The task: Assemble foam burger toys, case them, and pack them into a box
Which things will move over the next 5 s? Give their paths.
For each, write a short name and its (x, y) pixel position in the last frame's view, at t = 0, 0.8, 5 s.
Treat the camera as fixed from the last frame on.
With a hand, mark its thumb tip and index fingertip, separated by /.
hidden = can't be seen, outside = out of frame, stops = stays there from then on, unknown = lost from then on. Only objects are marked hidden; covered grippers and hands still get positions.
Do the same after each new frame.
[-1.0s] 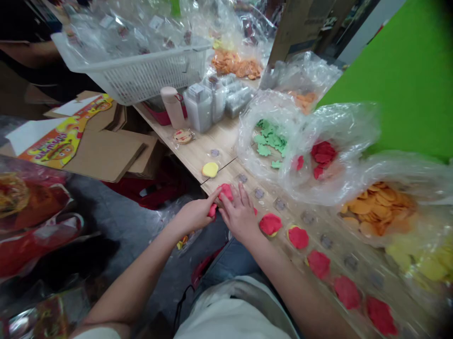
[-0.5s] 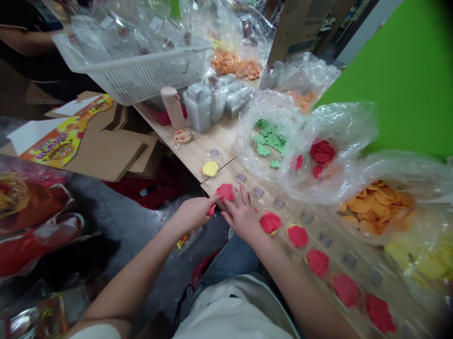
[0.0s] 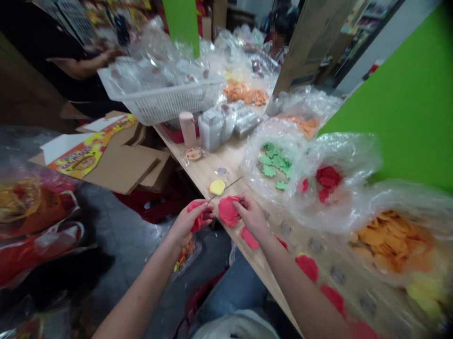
red foam tomato slice: (228, 207) (214, 184) (219, 184)
bunch of red foam slices: (197, 214) (207, 203) hidden
left hand: (209, 204)/(210, 202) (205, 204)/(216, 193) (292, 182)/(290, 177)
right hand: (232, 201)/(230, 201) (227, 193)/(222, 183) (341, 310)/(323, 288)

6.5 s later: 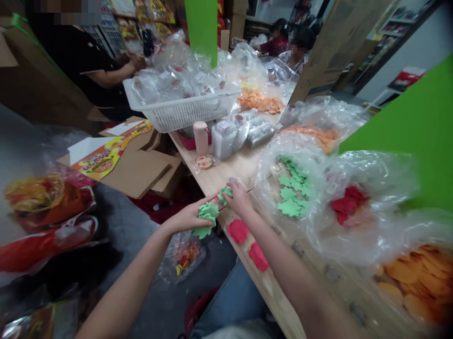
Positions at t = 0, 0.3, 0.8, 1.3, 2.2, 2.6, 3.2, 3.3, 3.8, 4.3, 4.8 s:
bunch of green foam lettuce leaves: (205, 218) (206, 212) (210, 215) (209, 212) (219, 256) (229, 246) (221, 251) (223, 253) (206, 246) (233, 241) (242, 268)
green foam lettuce leaf: hidden hidden hidden (212, 224) (240, 231) stops
green foam lettuce leaf: hidden hidden hidden hidden hidden hidden hidden hidden hidden (256, 264) (260, 249)
left hand: (212, 225)/(217, 195) (209, 219)/(219, 195) (206, 224)/(217, 196) (215, 214)/(219, 207) (224, 263)/(232, 236) (216, 255)/(236, 235) (209, 252)/(230, 232) (212, 253)/(232, 235) (203, 250)/(223, 227) (241, 254)/(241, 241) (252, 280)/(254, 256)
right hand: (227, 193)/(227, 185) (238, 203)/(232, 191) (231, 209)/(227, 196) (226, 216)/(225, 208) (249, 227)/(247, 223) (237, 258)/(243, 239) (241, 247)/(248, 229) (242, 250)/(249, 232) (237, 260)/(239, 239) (271, 260)/(270, 255) (271, 253)/(270, 249)

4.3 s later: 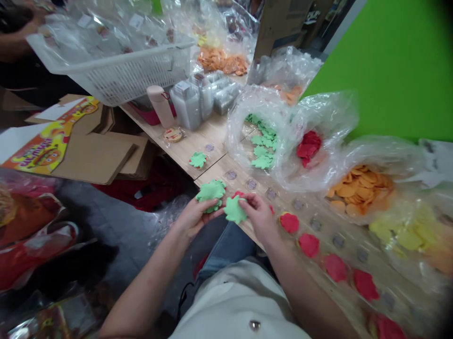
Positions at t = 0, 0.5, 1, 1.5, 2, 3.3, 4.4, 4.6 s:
bunch of green foam lettuce leaves: (210, 195) (222, 214) (230, 212) (225, 213) (227, 211) (253, 234) (250, 227) (253, 222)
green foam lettuce leaf: (235, 209) (240, 200) stops
left hand: (219, 202)/(219, 194) (231, 219)/(232, 203) (231, 219)/(238, 195) (226, 221)/(235, 197) (229, 220)/(236, 198) (246, 237)/(264, 217) (245, 229)/(260, 210) (254, 228)/(262, 210)
right hand: (244, 200)/(244, 198) (247, 198)/(246, 197) (250, 199)/(250, 198) (251, 218)/(246, 205) (255, 214)/(250, 200) (277, 240)/(271, 222) (271, 236)/(263, 219) (280, 238)/(272, 220)

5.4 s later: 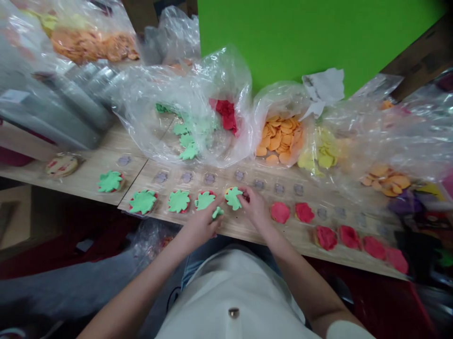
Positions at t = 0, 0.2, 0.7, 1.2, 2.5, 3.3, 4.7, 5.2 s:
bunch of green foam lettuce leaves: (217, 212) (225, 215) (228, 210) (229, 216) hidden hidden hidden hidden
green foam lettuce leaf: hidden hidden hidden hidden (273, 191) (257, 205) stops
left hand: (223, 216)/(224, 198) (226, 219)/(230, 197) (225, 215)/(225, 192) (222, 218)/(229, 195) (245, 211)/(240, 211) (250, 225)/(259, 206) (203, 142)/(200, 138) (176, 124)/(173, 119)
right hand: (239, 196)/(238, 191) (239, 194)/(238, 186) (241, 206)/(242, 193) (243, 214)/(240, 198) (279, 200)/(275, 196) (260, 219)/(264, 204) (264, 212)/(259, 203) (262, 215)/(255, 205)

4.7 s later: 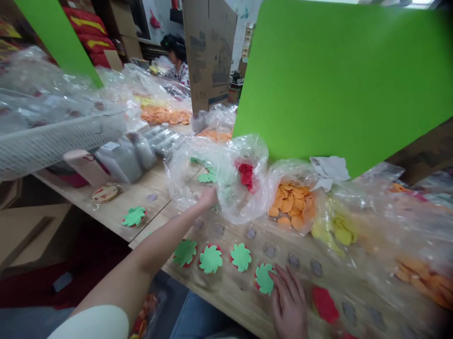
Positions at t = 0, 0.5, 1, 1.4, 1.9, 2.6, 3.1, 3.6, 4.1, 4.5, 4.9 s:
bunch of green foam lettuce leaves: hidden (201, 174) (227, 215) (270, 282) (293, 334) outside (289, 328) (307, 324) outside outside (306, 335)
green foam lettuce leaf: hidden hidden hidden hidden (303, 312) (303, 295) (297, 288) stops
green foam lettuce leaf: hidden hidden hidden hidden hidden hidden hidden (336, 307) (335, 305) (330, 299) (328, 299)
left hand: (222, 194)/(220, 190) (204, 177)/(203, 172) unknown
right hand: (276, 290)/(270, 276) (273, 294)/(266, 278) (278, 300)/(269, 284) (287, 283)/(281, 274) (322, 315)/(313, 304) (315, 327)/(312, 304) (319, 333)/(318, 311) (352, 315)/(347, 305) (353, 315)/(353, 300) (339, 325)/(345, 308) (335, 320)/(343, 302)

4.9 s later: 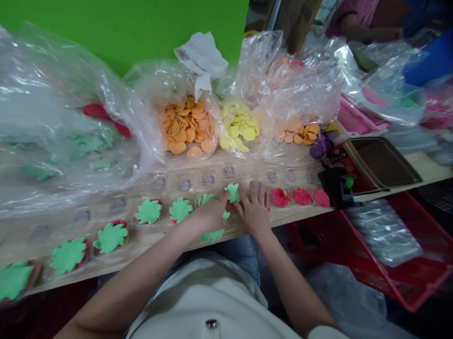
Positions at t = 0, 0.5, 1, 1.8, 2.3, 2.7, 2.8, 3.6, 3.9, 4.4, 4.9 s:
bunch of green foam lettuce leaves: (215, 230) (212, 231) (228, 221) hidden hidden hidden hidden (240, 235) (250, 214) (259, 199) hidden
green foam lettuce leaf: hidden hidden (234, 205) (259, 209) (259, 208) (256, 206) (256, 206) (259, 205) (262, 203) stops
green foam lettuce leaf: hidden hidden hidden hidden hidden hidden hidden hidden (254, 224) (282, 199) (287, 194)
left hand: (226, 225)/(229, 193) (223, 223)/(228, 192) (237, 209)/(237, 202) unknown
right hand: (237, 204)/(241, 188) (232, 215)/(231, 200) (246, 210)/(241, 210) (273, 213)/(272, 203) (275, 230)/(269, 212) (272, 216)/(267, 200) (271, 216)/(267, 200) (268, 232)/(260, 215) (271, 225)/(266, 211) (289, 200)/(285, 198) (300, 200)/(299, 191)

